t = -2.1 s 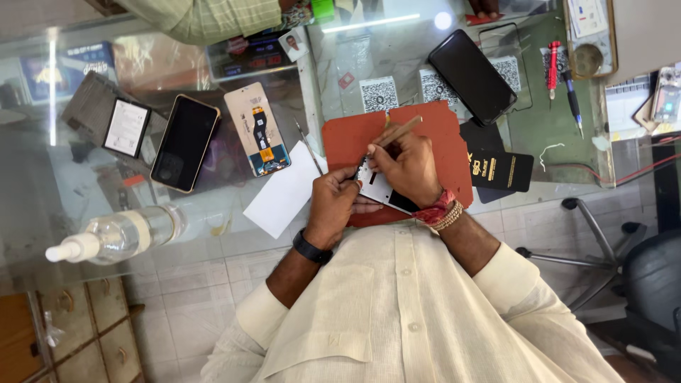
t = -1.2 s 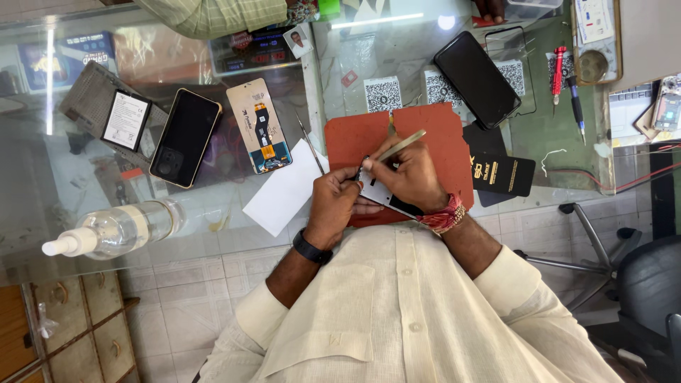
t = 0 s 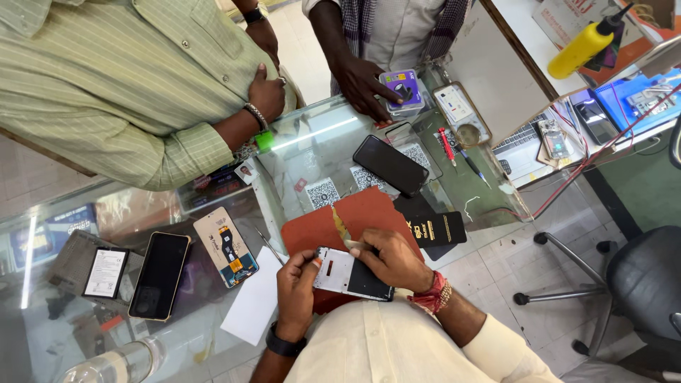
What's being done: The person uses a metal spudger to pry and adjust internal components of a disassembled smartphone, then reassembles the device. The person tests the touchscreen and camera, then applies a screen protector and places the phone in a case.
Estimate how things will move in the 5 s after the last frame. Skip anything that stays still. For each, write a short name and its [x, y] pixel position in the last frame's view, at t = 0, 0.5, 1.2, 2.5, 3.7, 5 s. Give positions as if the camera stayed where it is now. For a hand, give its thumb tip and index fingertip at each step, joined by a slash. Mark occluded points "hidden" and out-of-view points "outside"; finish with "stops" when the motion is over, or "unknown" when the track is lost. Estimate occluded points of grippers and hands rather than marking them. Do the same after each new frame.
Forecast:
disassembled smartphone frame: [354, 276] [355, 278] [345, 275] [351, 267] [351, 264] [350, 260]
flat metal spudger: [364, 248] [360, 253] [357, 247] [350, 241] stops
left hand: [316, 261]/[324, 256] [314, 263]/[324, 260] [295, 262]/[301, 260] [324, 256]/[328, 252] stops
right hand: [355, 252]/[364, 251] [355, 256]/[362, 253] [346, 250]/[355, 253] [331, 249]/[330, 242] [330, 248]/[330, 243] [327, 240]/[334, 240]

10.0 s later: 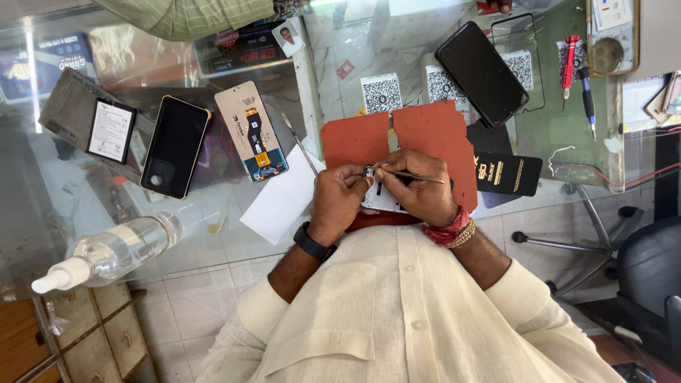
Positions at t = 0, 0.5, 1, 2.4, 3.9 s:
flat metal spudger: [410, 176] [412, 179] [409, 179] [412, 179] [365, 192]

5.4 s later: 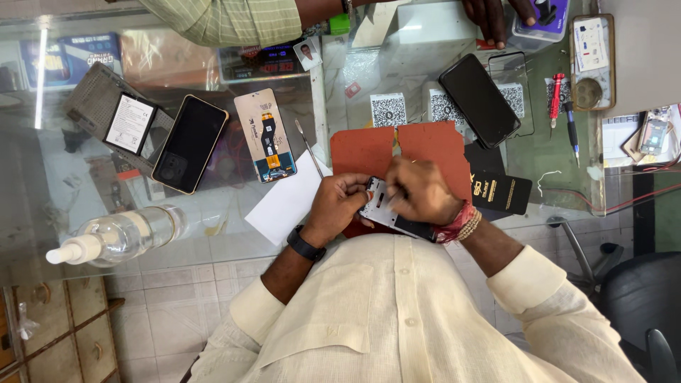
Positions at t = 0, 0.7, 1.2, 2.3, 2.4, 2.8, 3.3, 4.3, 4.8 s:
flat metal spudger: [397, 196] [396, 187] [482, 129] [412, 189] [412, 188] [408, 189] [412, 193] stops
right hand: [390, 190]/[396, 185] [384, 186]/[386, 175] [469, 135]/[464, 140] [386, 186]/[390, 182] stops

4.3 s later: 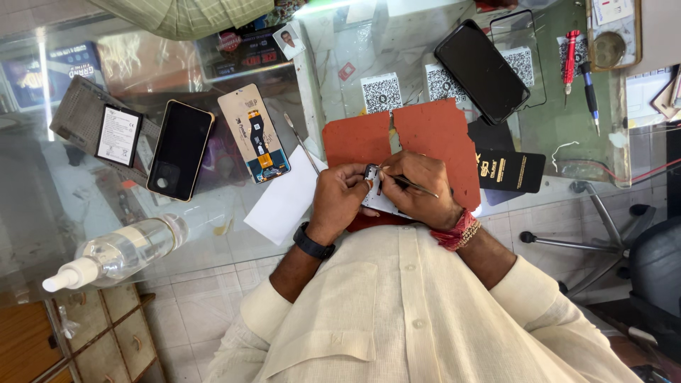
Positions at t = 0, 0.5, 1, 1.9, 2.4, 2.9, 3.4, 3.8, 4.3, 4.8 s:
flat metal spudger: [410, 184] [410, 186] [412, 185] [412, 178] [410, 179] [423, 174] [430, 158] [428, 203] [411, 173] [402, 172]
right hand: [382, 175]/[389, 175] [381, 175]/[389, 175] [382, 174]/[390, 174] [382, 175]/[386, 174] [381, 174]/[387, 174] [388, 166]/[397, 169] [404, 151]/[408, 144] [409, 185]/[420, 172] [388, 174]/[386, 165] [378, 176]/[379, 170]

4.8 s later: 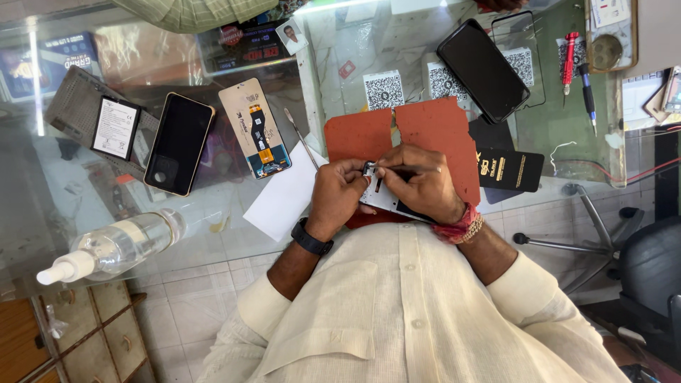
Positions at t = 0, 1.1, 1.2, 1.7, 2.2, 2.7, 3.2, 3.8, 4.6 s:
flat metal spudger: [405, 168] [410, 156] [410, 155] [413, 149] [407, 135] [399, 132] [400, 135] [403, 138] [379, 166]
right hand: [382, 172]/[383, 166] [384, 160]/[384, 158] [384, 158]/[383, 157] [385, 155]/[387, 154] [383, 148]/[385, 148] [379, 148]/[380, 148] [376, 149]/[379, 149] [381, 148]/[385, 150] [380, 166]/[376, 160]

